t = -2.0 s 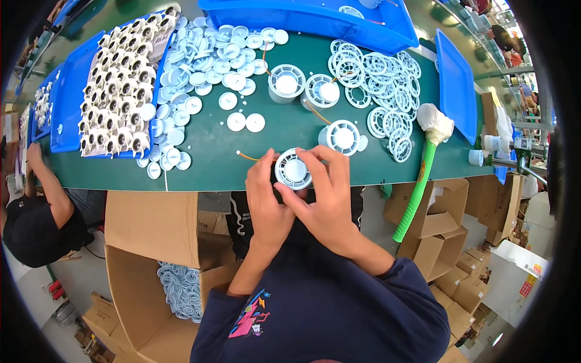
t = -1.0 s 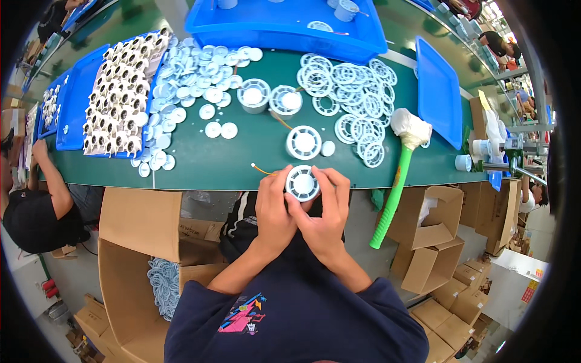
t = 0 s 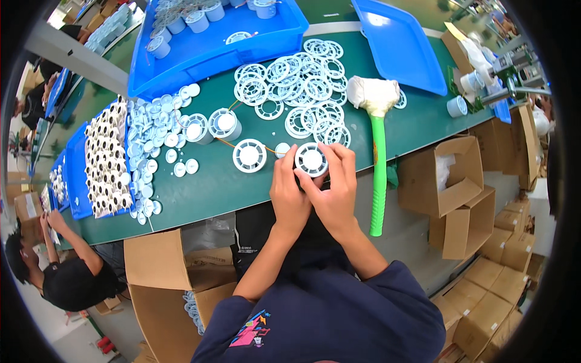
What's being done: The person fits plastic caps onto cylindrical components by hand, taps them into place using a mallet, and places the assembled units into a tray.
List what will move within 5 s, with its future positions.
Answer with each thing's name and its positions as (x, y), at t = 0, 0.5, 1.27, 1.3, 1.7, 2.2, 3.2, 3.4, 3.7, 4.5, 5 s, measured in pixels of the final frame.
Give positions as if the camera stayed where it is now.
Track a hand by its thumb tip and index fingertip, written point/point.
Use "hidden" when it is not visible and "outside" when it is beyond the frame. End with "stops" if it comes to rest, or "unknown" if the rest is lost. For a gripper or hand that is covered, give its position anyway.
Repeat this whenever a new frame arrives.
green-handled mallet with wrapped head: (379, 145) (379, 145) (371, 129) (377, 132) (373, 199) (351, 143) (377, 163) (362, 156) (367, 152) stops
light blue cylindrical component with wire: (311, 160) (312, 160) (313, 159) (314, 160) (314, 159) (317, 161) (314, 207) (241, 206) (202, 180) (191, 186) (191, 186)
left hand: (322, 173)/(294, 146) (324, 173)/(296, 147) (326, 173)/(299, 143) (326, 174)/(299, 143) (322, 175)/(284, 139) (323, 173)/(282, 138) (315, 220)/(298, 188) (256, 214)/(221, 191) (214, 188)/(182, 172) (289, 160)/(246, 141) (268, 135)/(215, 129)
right hand: (301, 172)/(323, 147) (303, 174)/(326, 147) (370, 166)/(377, 146) (371, 167)/(380, 148) (380, 193)/(381, 177) (364, 147)/(360, 139) (379, 140)/(387, 149) (362, 135)/(380, 146) (350, 151)/(367, 137) (335, 151)/(346, 127) (335, 152)/(347, 127)

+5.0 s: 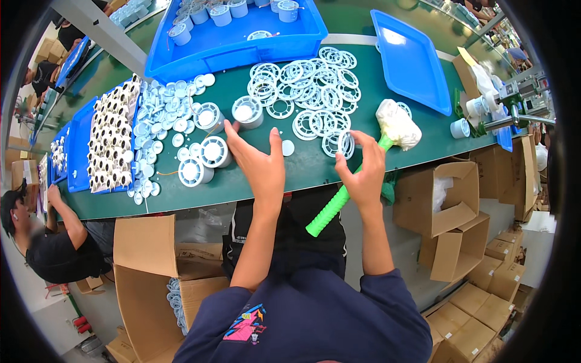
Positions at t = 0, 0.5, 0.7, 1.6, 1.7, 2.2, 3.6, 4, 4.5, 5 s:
green-handled mallet with wrapped head: (378, 152) (378, 152) (378, 152) (378, 152) (378, 152) (378, 152) (292, 140) (318, 186) (324, 161) (378, 168)
light blue cylindrical component with wire: (247, 112) (267, 130) (271, 146) (269, 148) (269, 147) (268, 148) (267, 158) (262, 147) (272, 156) (186, 147)
light blue plastic ring cap: (342, 144) (298, 144) (272, 143) (269, 146) (268, 145) (267, 146) hidden (259, 147) (270, 156) (182, 145)
left hand: (276, 133)/(226, 120) (277, 143)/(247, 120) (281, 161)/(258, 135) (289, 161)/(262, 138) (290, 160)/(260, 136) (291, 159)/(261, 136) (295, 161)/(257, 133) (294, 162)/(258, 133) (288, 171)/(258, 139) (336, 204)/(319, 167)
right hand: (339, 157)/(353, 135) (298, 163)/(307, 123) (278, 163)/(277, 122) (277, 164)/(276, 128) (275, 164)/(276, 128) (327, 141)/(352, 117) (330, 144)/(315, 120) (348, 186)/(337, 164) (333, 179)/(339, 161) (376, 169)/(399, 150)

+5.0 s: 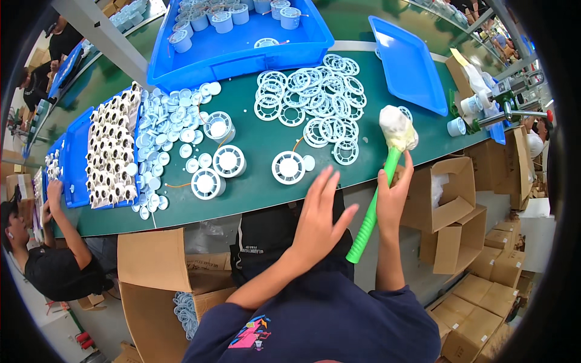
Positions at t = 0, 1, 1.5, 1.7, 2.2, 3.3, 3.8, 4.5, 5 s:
green-handled mallet with wrapped head: (389, 171) (382, 174) (382, 174) (382, 174) (382, 174) (382, 174) (394, 171) (309, 120) (329, 164)
light blue cylindrical component with wire: (219, 127) (220, 126) (256, 133) (265, 145) (271, 151) (277, 149) stops
light blue plastic ring cap: (267, 108) (270, 109) (293, 133) (293, 144) (301, 139) (277, 147) stops
left hand: (349, 207)/(333, 172) (254, 123)/(204, 131) (270, 136)/(236, 119) (280, 151)/(248, 130) (285, 160)/(252, 135) (293, 160)/(256, 136) (291, 158)/(260, 138) (292, 158)/(258, 137) (289, 164)/(251, 137)
right hand: (381, 172)/(402, 152) (287, 129)/(276, 116) (301, 125)/(299, 121) (295, 150)/(296, 131) (294, 154)/(300, 123) (274, 164)/(285, 128) (388, 171)/(398, 157) (332, 140)/(336, 118) (351, 158)/(338, 139)

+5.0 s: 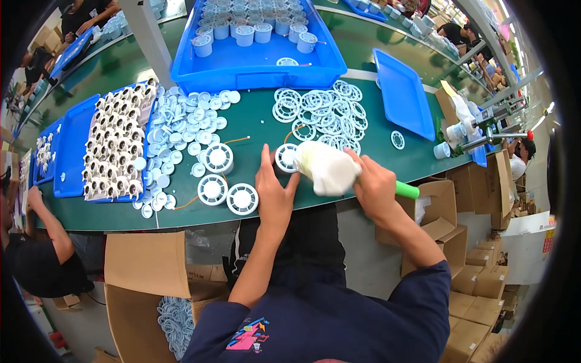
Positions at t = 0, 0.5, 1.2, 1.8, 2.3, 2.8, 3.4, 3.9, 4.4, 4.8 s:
green-handled mallet with wrapped head: (345, 173) (331, 147) (391, 168) (369, 183) (391, 184) stops
light blue cylindrical component with wire: (213, 190) (213, 190) (213, 190) (213, 190) hidden hidden hidden hidden hidden (389, 109)
light blue cylindrical component with wire: (242, 199) (242, 199) (242, 199) (242, 199) (240, 191) (241, 191) (253, 168) (435, 107) (417, 117) (425, 123)
light blue cylindrical component with wire: (218, 159) (218, 159) (218, 159) (218, 159) (226, 159) (224, 165) (231, 149) (421, 86) (409, 102) (400, 115)
light blue cylindrical component with wire: (288, 158) (289, 158) (292, 158) (292, 158) (277, 158) (404, 101) (415, 104) stops
light blue plastic ring cap: (217, 157) (217, 157) (217, 157) (217, 157) (224, 154) (225, 163) (233, 147) (425, 85) hidden hidden
light blue plastic ring cap: (288, 157) (289, 157) (292, 156) (292, 156) (278, 157) (405, 100) (418, 103) stops
left hand: (297, 175)/(265, 146) (299, 173)/(262, 145) (307, 177)/(267, 142) (304, 218)/(295, 190) (247, 207)/(228, 153) (244, 207)/(236, 161) (251, 180)/(241, 148) (421, 117)/(424, 93) (405, 130)/(409, 105) (387, 123)/(389, 97)
right hand: (356, 172)/(348, 154) (337, 141)/(322, 119) (373, 168)/(379, 159) (364, 167)/(373, 174) (276, 181)/(273, 146) (392, 100)/(408, 88) (357, 163)/(376, 144) (345, 160)/(354, 151) (353, 153)/(360, 148) (354, 153)/(358, 149)

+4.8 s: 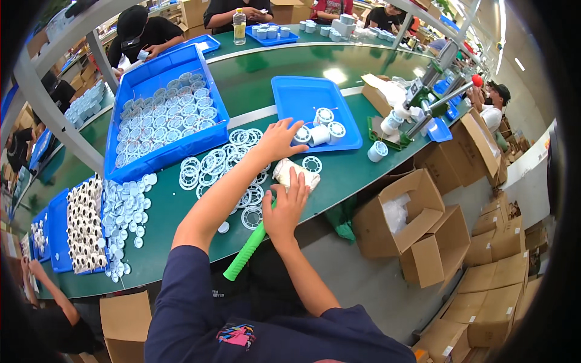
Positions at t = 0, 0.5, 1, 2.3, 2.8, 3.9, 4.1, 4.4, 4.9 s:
bunch of light blue cylindrical components: hidden hidden hidden hidden hidden (188, 124) (182, 122) (179, 122) (149, 100)
left hand: (307, 150)/(303, 121) (324, 147)/(324, 127) (332, 139)/(327, 113) (164, 237)/(151, 230) (174, 249)/(159, 244) (173, 252)/(165, 251) (171, 252)/(164, 252) (171, 248)/(166, 249) (171, 243)/(166, 244)
right hand: (269, 194)/(273, 189) (270, 194)/(275, 190) (271, 193)/(275, 190) (262, 200)/(264, 191) (198, 144)/(192, 138) (190, 124)/(175, 131) (188, 118)/(173, 123) (189, 117)/(173, 120) (169, 96)/(148, 96)

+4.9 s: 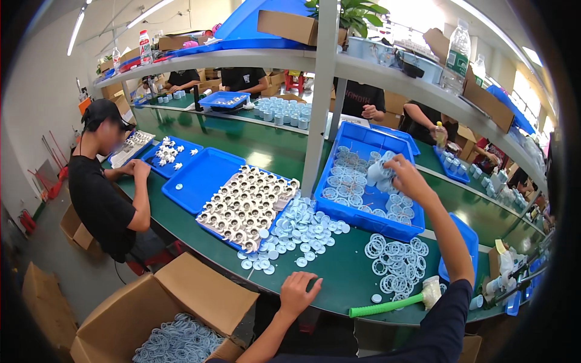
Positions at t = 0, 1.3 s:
bunch of light blue cylindrical components: (382, 173) (340, 273)
right hand: (396, 182)/(385, 170) (345, 284)/(332, 277)

